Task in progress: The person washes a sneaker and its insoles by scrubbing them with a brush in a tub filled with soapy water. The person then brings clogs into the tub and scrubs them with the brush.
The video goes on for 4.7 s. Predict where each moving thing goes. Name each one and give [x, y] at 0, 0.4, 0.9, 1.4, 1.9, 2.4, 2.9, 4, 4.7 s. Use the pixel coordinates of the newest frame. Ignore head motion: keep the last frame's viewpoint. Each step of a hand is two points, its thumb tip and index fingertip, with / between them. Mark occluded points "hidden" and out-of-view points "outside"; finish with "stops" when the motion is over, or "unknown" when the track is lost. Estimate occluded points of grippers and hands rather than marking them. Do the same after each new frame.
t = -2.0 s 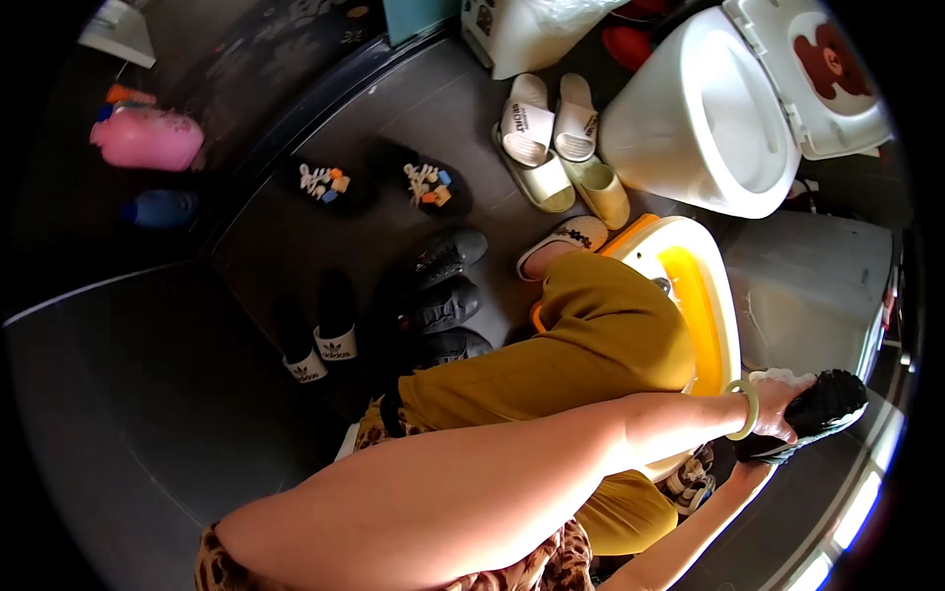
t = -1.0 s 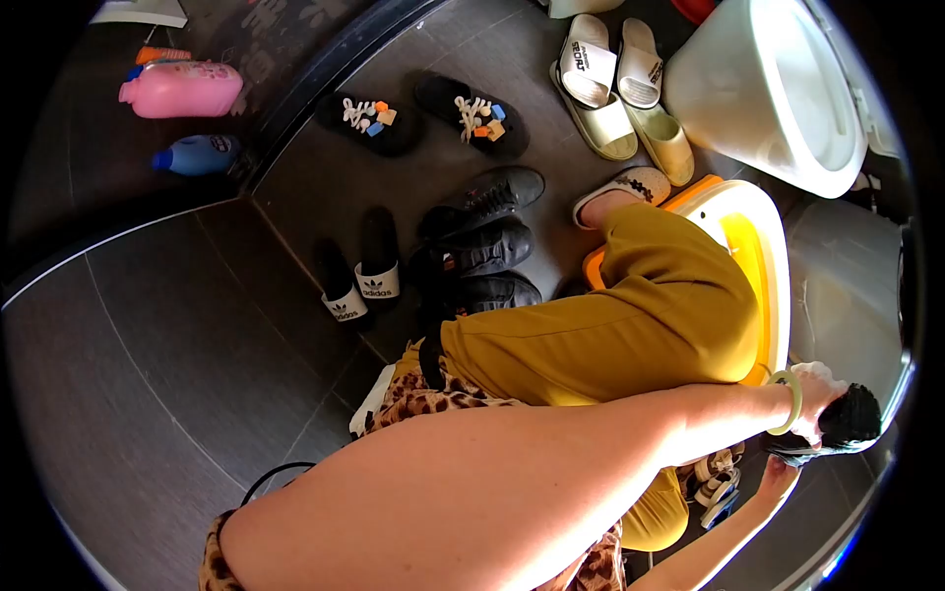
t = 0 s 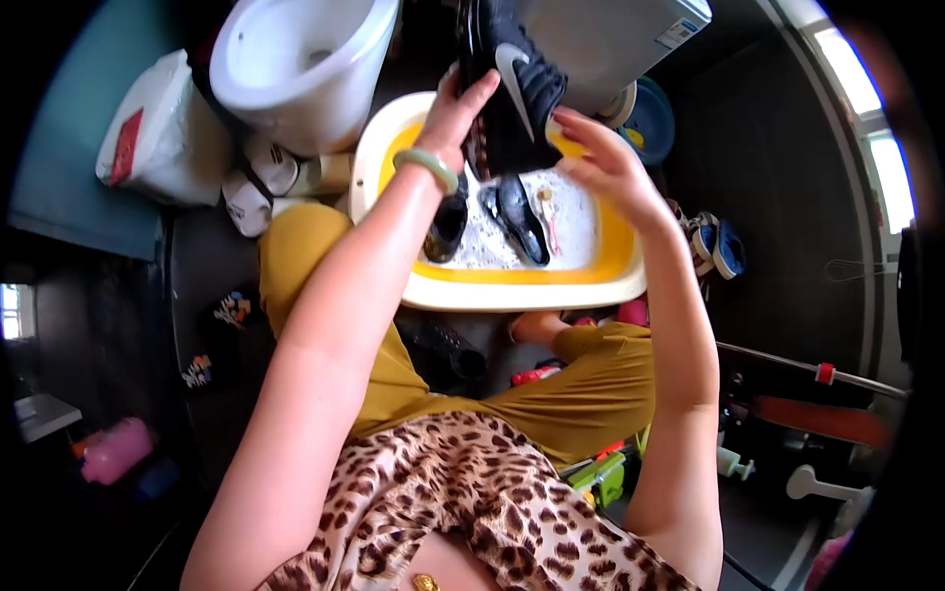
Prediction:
black sneaker with white swoosh: [512, 86] [505, 158] [467, 38] [445, 56] hidden hidden hidden hidden hidden
black sneaker with white swoosh: [446, 219] [446, 219] [452, 202] [453, 216] [445, 208] [433, 212] [441, 206] [475, 158] [472, 118]
pink scrubbing brush: [548, 217] [548, 217] [548, 217] [548, 217] [542, 207] [543, 216] [537, 185] [558, 192] [562, 199]
left hand: [486, 53]/[477, 41] [458, 128]/[495, 134] [431, 206]/[407, 196] [427, 224]/[409, 213] [429, 205]/[422, 205] [427, 206]/[415, 201] [430, 196]/[421, 178] [473, 153]/[484, 121] [472, 120]/[495, 85]
right hand: [546, 141]/[547, 96] [509, 213]/[518, 191] [467, 45]/[470, 29] [512, 92]/[508, 91] [529, 204]/[524, 195] [540, 209]/[544, 209] [531, 184]/[531, 190] [555, 189]/[554, 195] [558, 191]/[556, 196]

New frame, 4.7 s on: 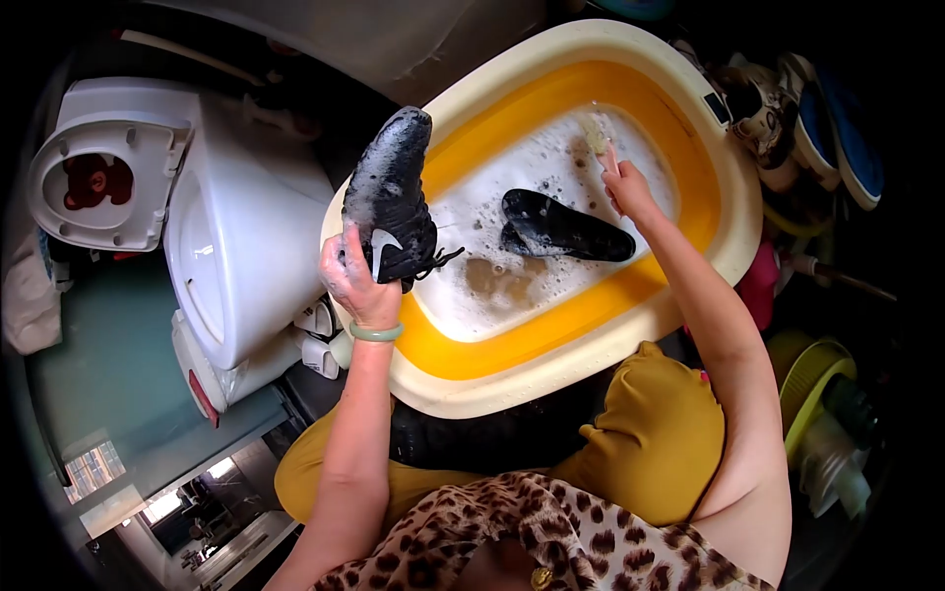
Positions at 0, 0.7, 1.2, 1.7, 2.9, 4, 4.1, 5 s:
black sneaker with white swoosh: [391, 199] [319, 144] [334, 167] stops
black insole: [567, 226] [567, 226] [567, 226] [547, 267] [518, 237] [514, 232] [521, 239] [530, 236]
pink scrubbing brush: [605, 152] [614, 155] [580, 176] [545, 209] [505, 239] [499, 244] [504, 230] [497, 246]
left hand: [380, 222]/[339, 198] [279, 131]/[287, 130] [390, 137]/[384, 127] [466, 251]/[457, 244] [509, 250]/[505, 232] [507, 250]/[506, 238] stops
right hand: [592, 151]/[595, 154] [607, 164]/[611, 170] [581, 193]/[588, 185] [555, 229]/[557, 221] [538, 238]/[511, 228] [538, 246]/[501, 239] [534, 227]/[502, 221] [530, 236]/[502, 232]

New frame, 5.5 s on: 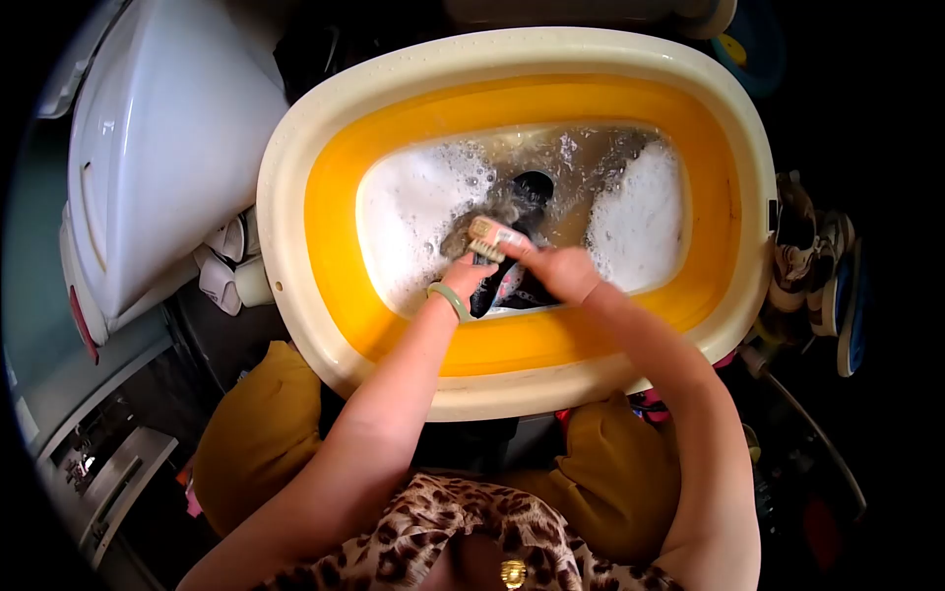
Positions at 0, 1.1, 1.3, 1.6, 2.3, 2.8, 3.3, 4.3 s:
black insole: [514, 233] [492, 223] [485, 214] [483, 213] [532, 207] [518, 196] [520, 197] [510, 195]
pink scrubbing brush: [505, 242] [555, 195] [489, 243] [556, 174] [479, 197] [464, 227] [465, 229] [540, 184]
left hand: [485, 238]/[487, 226] [483, 235]/[479, 226] [479, 227]/[475, 217] [494, 216]/[489, 206] [447, 171]/[452, 172] [435, 188]/[445, 184] [443, 197]/[446, 197] [446, 197]/[459, 199]
right hand: [528, 240]/[494, 226] [567, 206]/[542, 183] [518, 244]/[485, 228] [564, 188]/[548, 165] [498, 210]/[473, 181] [494, 236]/[465, 209] [490, 240]/[461, 213] [552, 203]/[532, 172]

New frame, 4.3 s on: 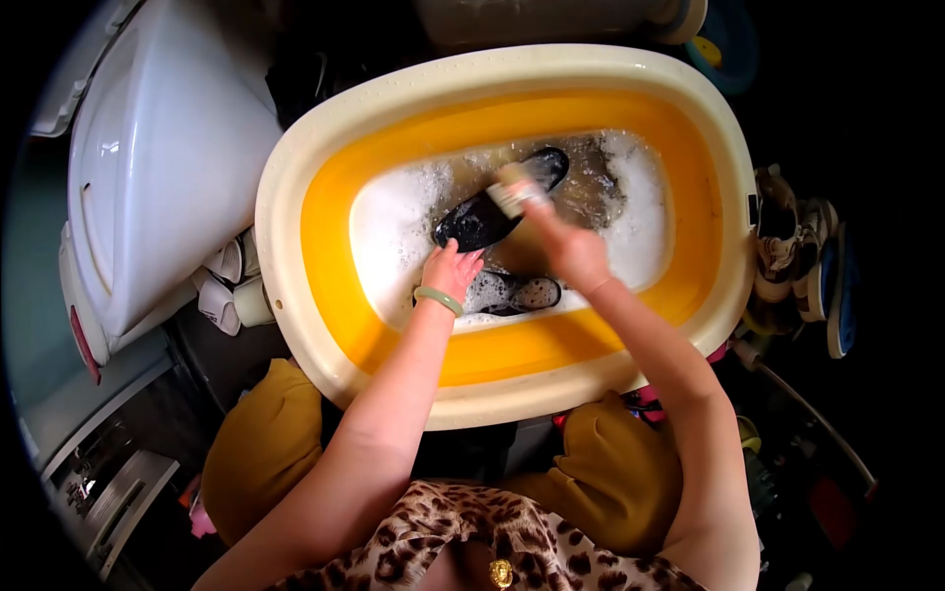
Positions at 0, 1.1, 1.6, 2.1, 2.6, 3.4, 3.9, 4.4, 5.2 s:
black insole: [496, 207] [502, 206] [494, 206] [502, 203] [500, 208] [439, 197] stops
black insole with blue underside: [499, 293] [499, 293] [499, 293] [499, 293] [499, 293] [498, 297] [544, 232] [542, 228] [540, 208]
pink scrubbing brush: [524, 195] [553, 187] [613, 170] [578, 193] [571, 189] [582, 202] [588, 210] [587, 206] [501, 243]
left hand: [435, 213]/[448, 214] [445, 215]/[447, 209] [433, 219]/[429, 214] [439, 210]/[443, 211] [430, 207]/[435, 209] [457, 256]/[449, 245] [464, 227]/[462, 218] [460, 228]/[451, 221] [457, 223]/[461, 216]
right hand: [537, 213]/[516, 184] [557, 205]/[542, 177] [610, 189]/[599, 158] [580, 208]/[563, 177] [586, 201]/[562, 172] [547, 229]/[538, 202] [594, 220]/[580, 199] [594, 218]/[584, 189] [521, 253]/[495, 232]

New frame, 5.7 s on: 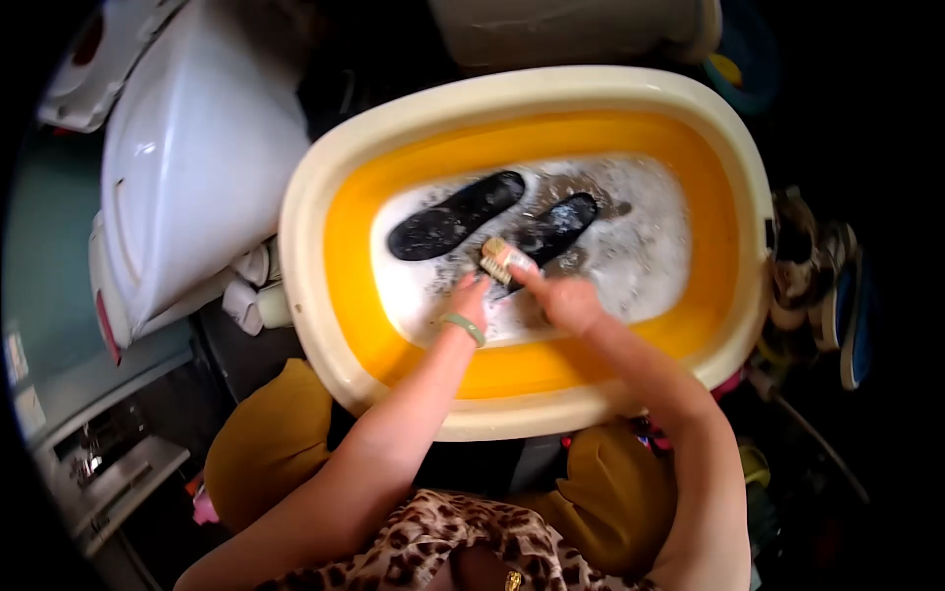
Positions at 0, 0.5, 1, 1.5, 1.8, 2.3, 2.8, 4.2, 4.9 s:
black insole with blue underside: [545, 238] [540, 241] [508, 281] [601, 254] [591, 254] [528, 271] [519, 268] stops
pink scrubbing brush: [512, 264] [496, 280] [605, 227] [651, 220] [560, 256] [611, 216] [563, 231] [576, 226] [529, 265]
left hand: [475, 249]/[475, 242] [465, 248]/[464, 238] [437, 243]/[444, 237] [592, 168]/[598, 145] [549, 258]/[536, 238] [485, 263]/[487, 269] [478, 253]/[483, 260] [467, 259]/[469, 267] [469, 258]/[473, 263]
right hand: [534, 275]/[511, 250] [521, 287]/[489, 264] [613, 245]/[606, 218] [649, 231]/[656, 205] [576, 268]/[565, 241] [620, 231]/[604, 206] [581, 245]/[561, 218] [593, 243]/[575, 215] [555, 267]/[532, 250]

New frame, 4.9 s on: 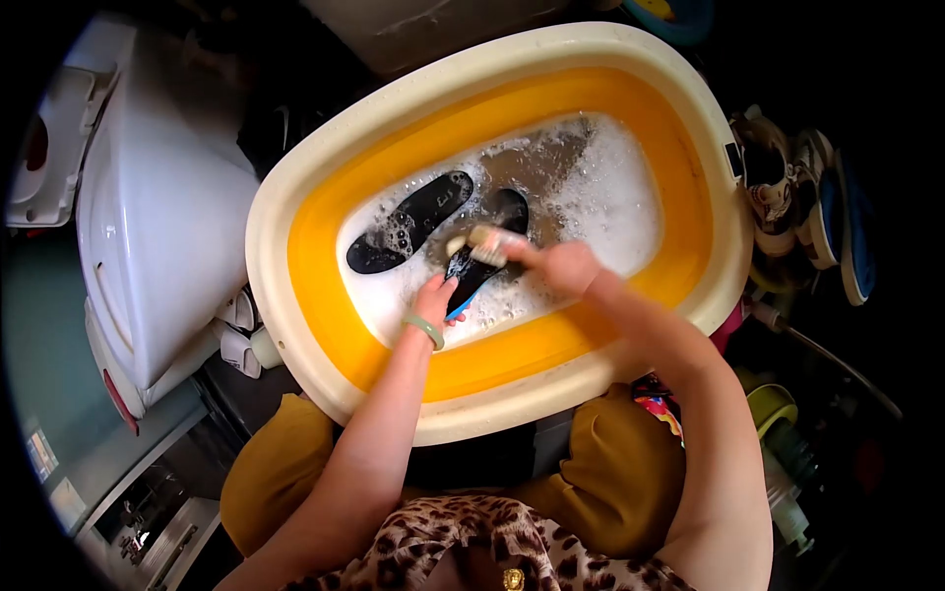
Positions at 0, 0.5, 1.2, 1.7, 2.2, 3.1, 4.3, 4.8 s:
black insole: [409, 223] [409, 223] [409, 223] [409, 223] [409, 223] [494, 276] [275, 135] hidden
black insole with blue underside: [484, 253] [489, 257] [479, 256] [494, 238] [393, 262] [506, 222] [274, 132] hidden
pink scrubbing brush: [501, 247] [528, 217] [498, 226] [491, 261] [581, 190] [585, 186] [578, 201] [577, 188]
left hand: [441, 254]/[447, 258] [453, 247]/[457, 254] [443, 250]/[449, 256] [448, 248]/[453, 253] [418, 252]/[422, 247] [486, 213]/[501, 216] [242, 96]/[235, 85] [273, 84]/[263, 61]
right hand: [526, 243]/[500, 232] [554, 213]/[526, 196] [534, 239]/[496, 215] [510, 256]/[493, 238] [584, 196]/[578, 175] [582, 200]/[575, 173] [577, 210]/[567, 184] [580, 205]/[566, 179]

